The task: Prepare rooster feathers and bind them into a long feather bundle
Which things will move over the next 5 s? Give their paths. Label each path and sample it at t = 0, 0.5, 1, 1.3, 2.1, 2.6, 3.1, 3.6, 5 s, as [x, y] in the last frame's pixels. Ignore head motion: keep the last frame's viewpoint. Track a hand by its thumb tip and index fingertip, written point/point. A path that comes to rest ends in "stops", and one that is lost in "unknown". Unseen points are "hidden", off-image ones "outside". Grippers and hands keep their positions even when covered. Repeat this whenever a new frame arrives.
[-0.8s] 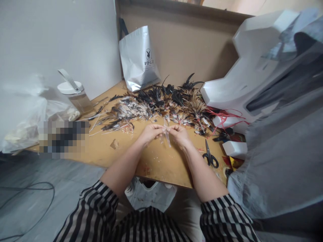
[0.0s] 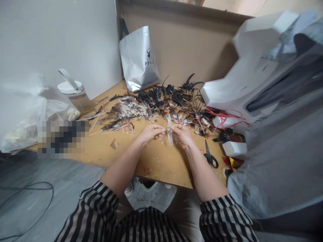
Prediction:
translucent white plastic strip: [170, 131] [170, 131] [165, 136] [165, 134] [164, 140] [164, 140] [164, 139] [164, 139] [163, 132]
left hand: [166, 130]/[166, 132] [167, 135]/[167, 135] [164, 128]/[163, 129] [163, 126]/[163, 125] [167, 131]/[166, 132] [167, 131]/[166, 132] [168, 131]/[166, 132] [167, 130]/[166, 132] [166, 128]/[163, 130]

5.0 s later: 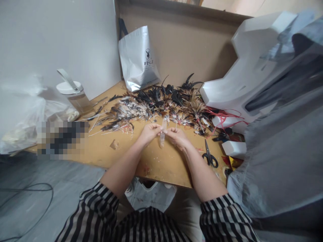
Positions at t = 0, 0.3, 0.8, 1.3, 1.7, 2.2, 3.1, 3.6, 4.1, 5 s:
thin white binding string: [176, 127] [177, 127] [179, 126] [175, 139] [171, 131] [169, 121] [166, 119] [169, 120] hidden hidden
right hand: [165, 130]/[169, 133] [165, 131]/[168, 133] [167, 129]/[170, 132] [177, 121]/[173, 124] [176, 120]/[168, 121] [166, 124]/[166, 125] [165, 130]/[166, 132] [167, 128]/[167, 130] [167, 127]/[167, 129] [166, 129]/[165, 131]

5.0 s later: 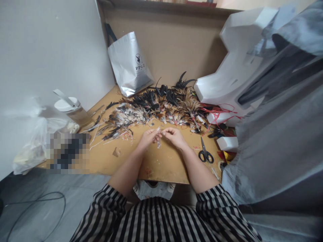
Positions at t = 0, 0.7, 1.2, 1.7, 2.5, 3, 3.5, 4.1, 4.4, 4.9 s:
thin white binding string: hidden [166, 128] [167, 127] [163, 123] [165, 126] [161, 126] [159, 124] [162, 126] [164, 126] [166, 126]
left hand: [160, 130]/[161, 135] [164, 135]/[163, 138] [164, 136]/[163, 138] [164, 135]/[163, 137] [164, 136]/[163, 137] [162, 132]/[161, 135] [162, 132]/[161, 133] [163, 135]/[162, 135] [164, 136]/[163, 136] [165, 137]/[163, 137]

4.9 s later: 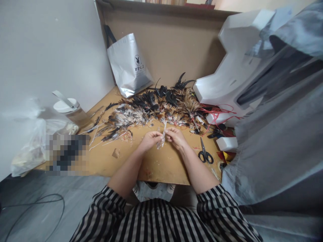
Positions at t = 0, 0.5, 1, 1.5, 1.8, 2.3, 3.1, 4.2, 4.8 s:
thin white binding string: [165, 127] [164, 128] [164, 126] [160, 132] [151, 126] hidden hidden hidden hidden
left hand: [164, 138]/[162, 138] [164, 135]/[162, 137] [162, 134]/[161, 135] [162, 133]/[160, 133] [155, 128]/[154, 129] [161, 133]/[160, 134] [161, 133]/[161, 134] [163, 135]/[162, 138] [160, 133]/[159, 134]
right hand: [165, 131]/[166, 132] [163, 132]/[165, 133] [163, 132]/[164, 133] [160, 135]/[161, 138] [160, 135]/[162, 137] [162, 132]/[162, 134] [163, 132]/[163, 136] [163, 132]/[165, 134] [162, 135]/[164, 137]

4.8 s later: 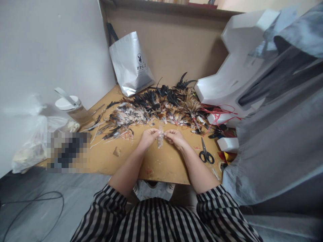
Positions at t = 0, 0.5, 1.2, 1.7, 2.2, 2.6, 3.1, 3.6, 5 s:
translucent white plastic strip: [161, 135] [160, 136] [159, 135] [159, 136] [163, 147] [157, 149] stops
small bunch of dark brown rooster feathers: hidden hidden hidden hidden hidden hidden hidden [144, 115] [145, 128]
left hand: [162, 132]/[160, 134] [161, 131]/[160, 133] [159, 133]/[158, 134] [161, 137]/[156, 137] [158, 151]/[158, 149] [150, 124]/[149, 126] [141, 120]/[144, 127] [138, 119]/[142, 125] [135, 118]/[139, 122]
right hand: [163, 134]/[165, 136] [162, 137]/[164, 140] [166, 138]/[168, 140] [171, 131]/[172, 133] [169, 131]/[170, 134] [166, 129]/[166, 131] [141, 110]/[143, 111] [146, 113]/[146, 112] [149, 129]/[151, 130]

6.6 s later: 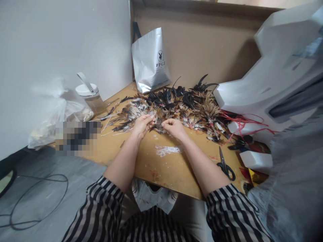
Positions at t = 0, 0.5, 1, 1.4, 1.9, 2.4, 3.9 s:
small bunch of dark brown rooster feathers: [158, 126] [161, 126] [163, 126] [160, 127] [162, 120] [162, 120] [165, 119]
left hand: [155, 117]/[154, 117] [157, 119]/[156, 120] [162, 123]/[161, 123] [161, 121]/[160, 121] [160, 121]/[159, 120] [161, 122]/[161, 122] [165, 126]/[163, 126]
right hand: [161, 125]/[161, 127] [167, 121]/[168, 123] [166, 121]/[168, 123] [161, 124]/[163, 128] [164, 119]/[164, 121] [163, 121]/[163, 121] [162, 120]/[166, 124]

